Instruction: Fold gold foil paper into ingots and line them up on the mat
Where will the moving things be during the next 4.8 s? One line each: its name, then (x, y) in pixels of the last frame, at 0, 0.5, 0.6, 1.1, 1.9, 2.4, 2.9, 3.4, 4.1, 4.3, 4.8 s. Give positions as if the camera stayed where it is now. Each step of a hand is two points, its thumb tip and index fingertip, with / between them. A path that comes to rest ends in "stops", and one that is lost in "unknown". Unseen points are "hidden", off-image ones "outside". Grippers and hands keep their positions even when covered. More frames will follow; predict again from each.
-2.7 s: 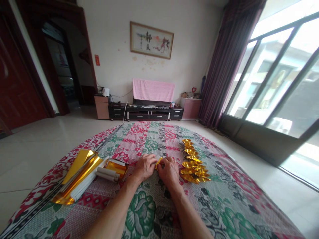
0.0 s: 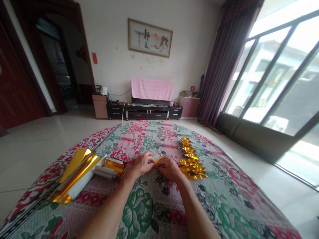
right hand: (161, 168)/(154, 167) (157, 167)/(154, 168) (157, 167)/(154, 168) (157, 164)/(155, 167) (158, 161)/(155, 163) stops

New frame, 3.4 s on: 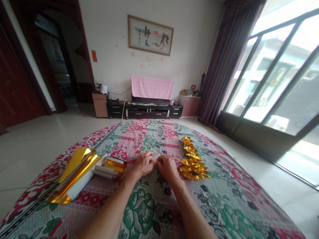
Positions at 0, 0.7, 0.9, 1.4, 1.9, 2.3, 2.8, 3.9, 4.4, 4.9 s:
right hand: (159, 162)/(158, 162) (160, 162)/(158, 163) (160, 163)/(159, 163) (160, 162)/(158, 163) (161, 161)/(158, 164) (159, 161)/(158, 162) (162, 163)/(159, 160) (164, 159)/(163, 152) (160, 161)/(159, 158) (160, 161)/(159, 155)

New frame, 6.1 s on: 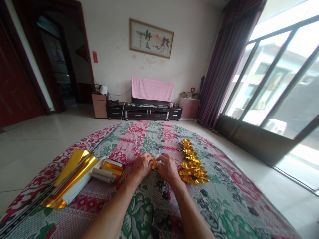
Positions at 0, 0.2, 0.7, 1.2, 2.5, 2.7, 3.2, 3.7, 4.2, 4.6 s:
right hand: (161, 164)/(156, 162) (159, 166)/(153, 166) (157, 169)/(152, 167) (155, 168)/(151, 167) (159, 165)/(155, 166) (162, 166)/(156, 167) stops

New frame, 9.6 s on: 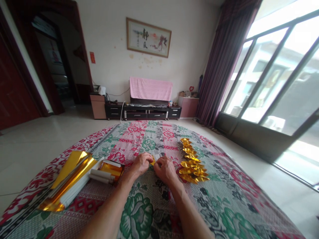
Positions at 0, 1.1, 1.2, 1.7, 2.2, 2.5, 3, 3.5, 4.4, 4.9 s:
left hand: (146, 162)/(154, 163) (149, 161)/(152, 161) (151, 162)/(153, 163) (153, 161)/(155, 160) (153, 162)/(156, 161) (152, 161)/(155, 163) (151, 163)/(156, 160) (152, 162)/(157, 159) stops
right hand: (158, 164)/(155, 167) (159, 164)/(156, 166) (160, 163)/(156, 163) (162, 162)/(159, 160) (163, 168)/(156, 162) (161, 169)/(155, 165) (161, 169)/(153, 166) (159, 169)/(153, 165) (157, 163)/(155, 165) (157, 163)/(155, 164)

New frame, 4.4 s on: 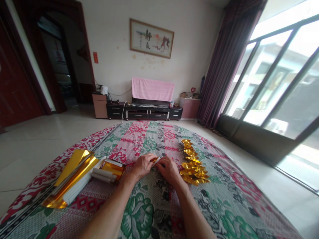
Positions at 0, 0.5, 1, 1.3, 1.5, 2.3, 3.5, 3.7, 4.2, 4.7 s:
left hand: (152, 162)/(160, 158) (152, 162)/(160, 158) (152, 162)/(157, 163) (152, 162)/(157, 165) (152, 163)/(158, 165) (151, 163)/(157, 163) (150, 164)/(156, 165) stops

